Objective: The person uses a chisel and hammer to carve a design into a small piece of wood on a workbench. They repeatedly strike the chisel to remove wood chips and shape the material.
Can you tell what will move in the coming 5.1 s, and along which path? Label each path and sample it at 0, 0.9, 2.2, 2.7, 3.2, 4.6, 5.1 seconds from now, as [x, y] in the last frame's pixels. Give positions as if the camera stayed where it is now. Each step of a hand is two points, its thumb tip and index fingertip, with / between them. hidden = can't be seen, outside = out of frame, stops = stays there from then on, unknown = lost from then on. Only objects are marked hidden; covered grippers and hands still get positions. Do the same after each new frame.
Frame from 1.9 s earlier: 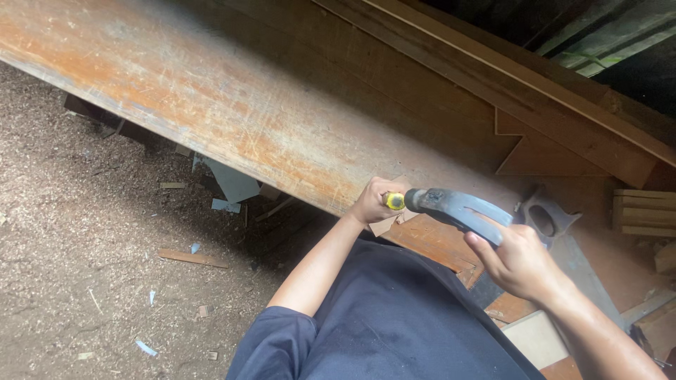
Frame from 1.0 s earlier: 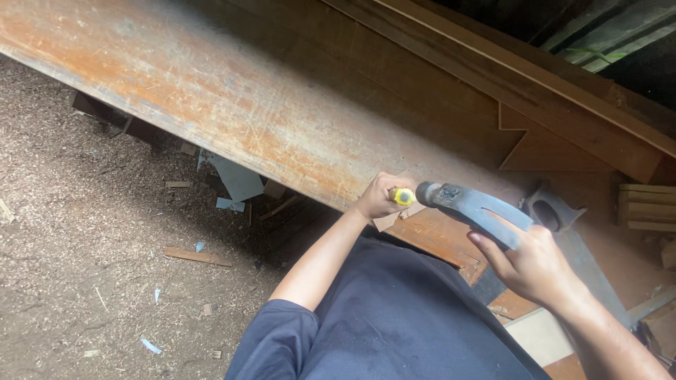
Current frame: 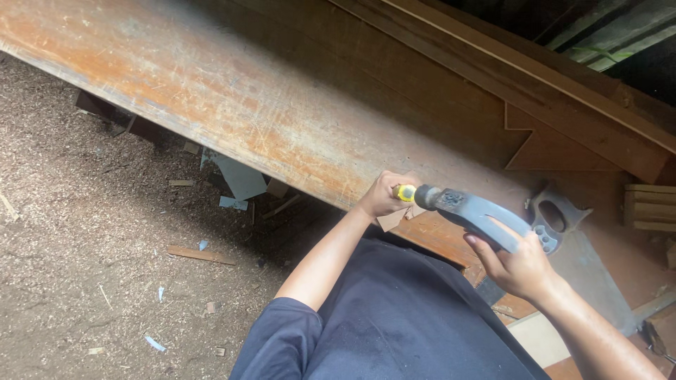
claw hammer: [477, 216] [482, 216] [531, 225] [457, 212] [550, 226] [464, 211] [443, 220]
left hand: [419, 202]/[421, 193] [413, 199]/[408, 199] [417, 204]/[414, 201] [419, 206]/[420, 196] [419, 203]/[414, 198] [414, 200]/[417, 195] [415, 196]/[406, 199]
right hand: [468, 239]/[470, 231] [473, 238]/[473, 229] [527, 249]/[500, 242] [469, 240]/[471, 236] [527, 247]/[504, 233] [459, 234]/[460, 228] [444, 235]/[451, 244]

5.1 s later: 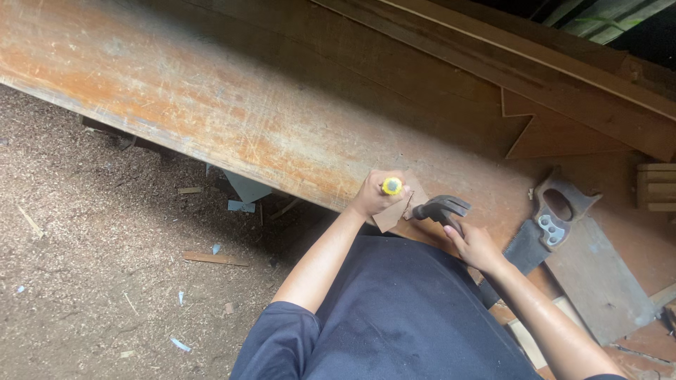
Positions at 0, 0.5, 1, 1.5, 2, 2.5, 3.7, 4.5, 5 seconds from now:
claw hammer: [444, 211] [445, 216] [445, 218] [443, 217] [444, 217] [444, 217] [480, 206] [510, 203] [576, 207]
yellow-handled chisel: [390, 187] [392, 159] [388, 136] [330, 152] [391, 166] [415, 184] [414, 188] [413, 198] [398, 179]
left hand: [408, 189]/[400, 193] [410, 164]/[402, 170] [404, 137]/[398, 144] [346, 138]/[341, 151] [413, 168]/[405, 175] [430, 197]/[424, 193] [433, 202]/[432, 192] [432, 201]/[422, 199] [417, 178]/[405, 184]
right hand: [445, 226]/[454, 235] [445, 231]/[452, 233] [444, 233]/[453, 231] [444, 233]/[452, 230] [444, 233]/[451, 227] [445, 233]/[451, 227] [476, 231]/[478, 221] [495, 228]/[496, 209] [551, 244]/[536, 221]

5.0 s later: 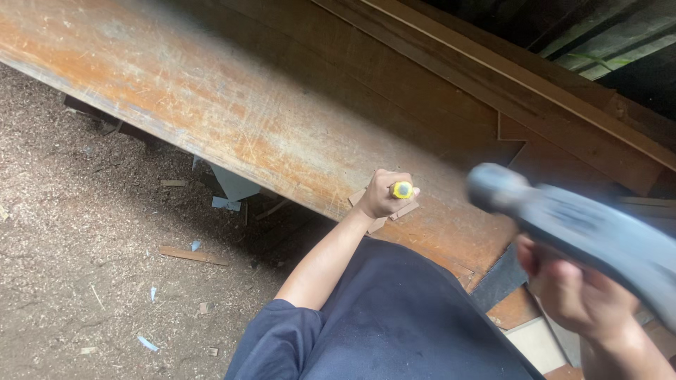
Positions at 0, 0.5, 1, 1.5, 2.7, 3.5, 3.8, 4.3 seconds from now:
claw hammer: [581, 232] [467, 210] [628, 288] [478, 232] [492, 219] [489, 203] [535, 220] [448, 230]
right hand: [555, 266]/[540, 243] [460, 235]/[461, 220] [598, 305]/[572, 281] [465, 252]/[466, 241] [485, 236]/[489, 223] [472, 228]/[472, 214] [527, 249]/[518, 244] [460, 246]/[460, 231]

